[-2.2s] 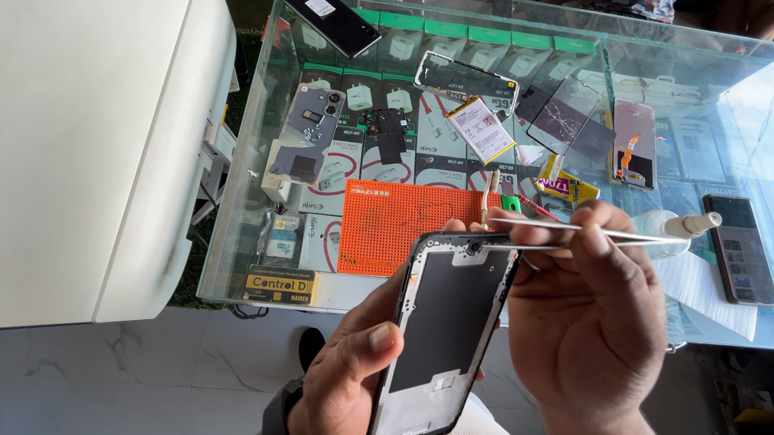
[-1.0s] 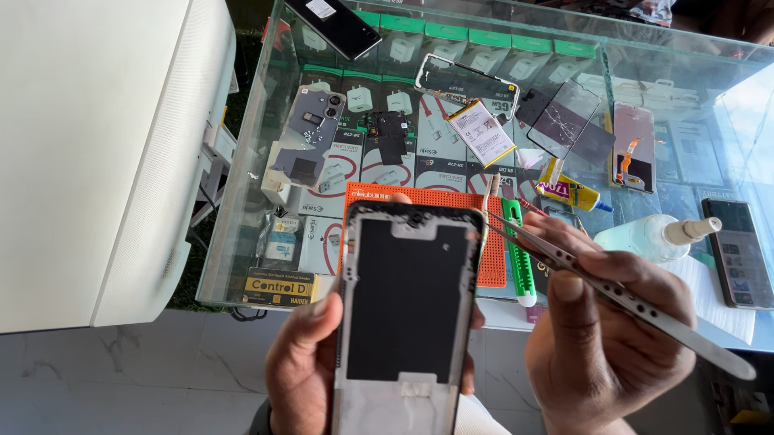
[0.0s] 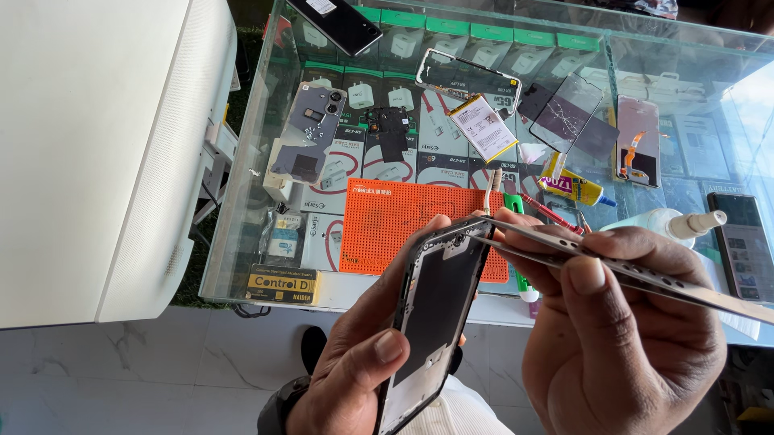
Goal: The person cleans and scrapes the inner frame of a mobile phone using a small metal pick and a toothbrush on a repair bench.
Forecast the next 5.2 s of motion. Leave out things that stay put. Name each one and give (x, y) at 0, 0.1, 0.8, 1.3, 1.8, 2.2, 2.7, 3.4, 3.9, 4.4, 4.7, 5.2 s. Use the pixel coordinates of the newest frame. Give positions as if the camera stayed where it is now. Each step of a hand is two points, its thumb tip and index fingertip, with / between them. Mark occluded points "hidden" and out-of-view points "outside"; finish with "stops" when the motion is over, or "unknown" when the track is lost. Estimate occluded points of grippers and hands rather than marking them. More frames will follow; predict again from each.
phone inner frame: (433, 321) (435, 322) (440, 329) (446, 336) (443, 333) (442, 326) (444, 340) (430, 331) (428, 318) (421, 289) (421, 279) (365, 265)
metal tweezers: (629, 271) (629, 271) (624, 249) (591, 235) (632, 275) (640, 281) (608, 252) (588, 249) (585, 249) (618, 235) (649, 239) (608, 226)
left hand: (391, 339)/(431, 235) (396, 336)/(435, 235) (398, 348)/(447, 245) (391, 336)/(465, 259) (391, 341)/(449, 241) (405, 353)/(449, 248) (389, 347)/(460, 259) (373, 309)/(457, 256) (372, 287)/(448, 242) (376, 258)/(441, 218) (372, 263)/(437, 194) (341, 253)/(368, 186)
right hand: (600, 266)/(594, 252) (600, 266)/(594, 252) (606, 256)/(586, 243) (603, 245)/(582, 222) (613, 277)/(617, 271) (620, 270)/(621, 260) (606, 262)/(580, 251) (582, 254)/(561, 238) (569, 251)/(552, 235) (579, 225)/(575, 209) (615, 225)/(626, 206) (513, 244)/(525, 237)

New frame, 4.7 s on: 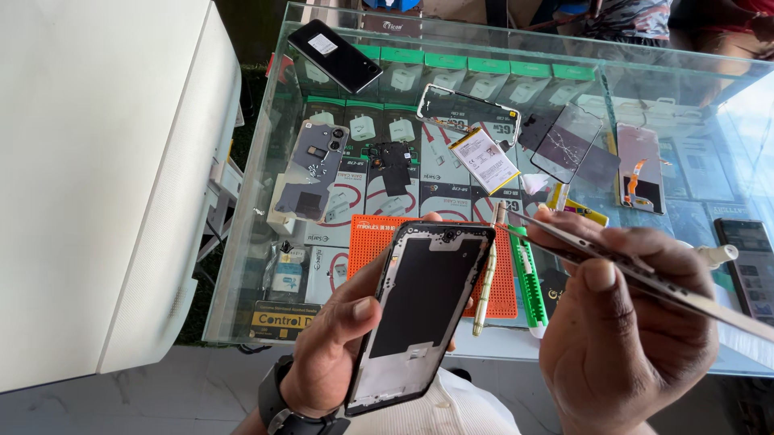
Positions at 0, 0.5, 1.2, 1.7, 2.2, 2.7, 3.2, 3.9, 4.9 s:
phone inner frame: (418, 314) (365, 298) (390, 312) (396, 308) (396, 309) (406, 311) (403, 313) (378, 306) (403, 321)
metal tweezers: (641, 277) (598, 260) (548, 242) stops
toothbrush: (491, 266) (491, 266) (516, 249) (480, 278) (516, 247) (442, 301) (441, 302) (466, 311) (474, 270)
left hand: (369, 303)/(433, 225) (339, 288)/(366, 216) (350, 290)/(398, 234) (360, 298)/(396, 231) (363, 302)/(404, 234) (364, 305)/(399, 240) (361, 313)/(395, 243) (324, 295)/(384, 229) (362, 297)/(407, 233)
right hand: (608, 262)/(618, 242) (513, 266)/(525, 258) (506, 278)/(514, 233) (505, 317)/(496, 271) (506, 290)/(500, 246) (458, 332)/(455, 282) (467, 341)/(459, 292) (504, 334)/(482, 301) (504, 299)/(472, 261)

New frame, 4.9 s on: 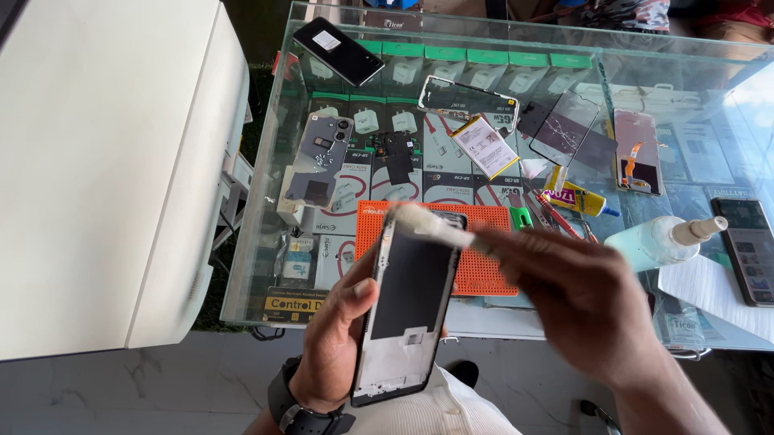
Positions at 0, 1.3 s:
phone inner frame: (409, 304) (325, 270)
toothbrush: (474, 243) (529, 253)
left hand: (369, 280)/(410, 222) (286, 246)/(324, 211)
right hand: (507, 282)/(474, 245) (557, 284)/(546, 254)

